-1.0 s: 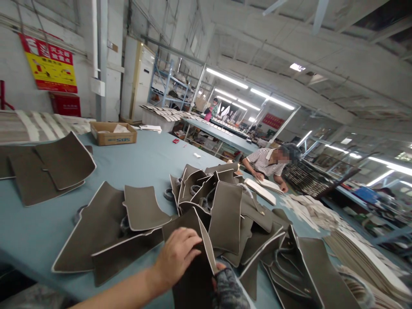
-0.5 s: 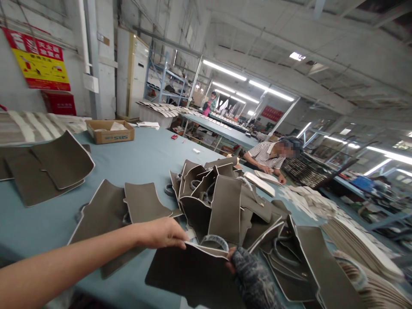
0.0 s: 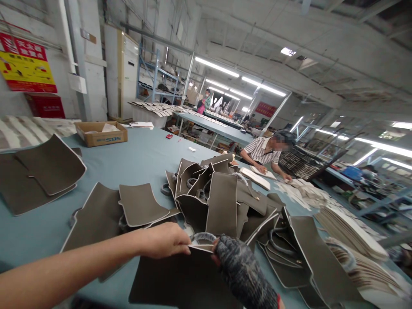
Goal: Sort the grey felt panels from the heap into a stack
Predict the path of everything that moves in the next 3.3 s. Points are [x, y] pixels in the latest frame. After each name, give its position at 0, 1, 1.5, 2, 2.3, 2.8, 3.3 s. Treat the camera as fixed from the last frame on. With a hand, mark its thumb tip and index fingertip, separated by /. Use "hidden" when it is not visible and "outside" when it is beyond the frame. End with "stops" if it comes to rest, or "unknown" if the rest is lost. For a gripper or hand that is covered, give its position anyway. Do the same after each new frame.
grey felt panel with handle: [180, 279] [161, 281] [121, 214] [75, 156] [102, 151] [120, 161] [120, 161]
curved grey felt panel: [142, 205] [142, 205] [133, 203] [126, 201] [121, 199] [144, 213] [188, 250]
left hand: [189, 252]/[184, 264] [183, 253]/[185, 261] [99, 181]/[99, 191] [52, 158]/[51, 157] [90, 162]/[87, 158] [138, 206]/[144, 203] [194, 252]/[185, 255]
right hand: [215, 253]/[211, 251] [200, 252]/[198, 254] [181, 200]/[182, 195] [140, 192]/[143, 195] [142, 190]/[145, 193] [178, 215]/[174, 223] [197, 256]/[200, 266]

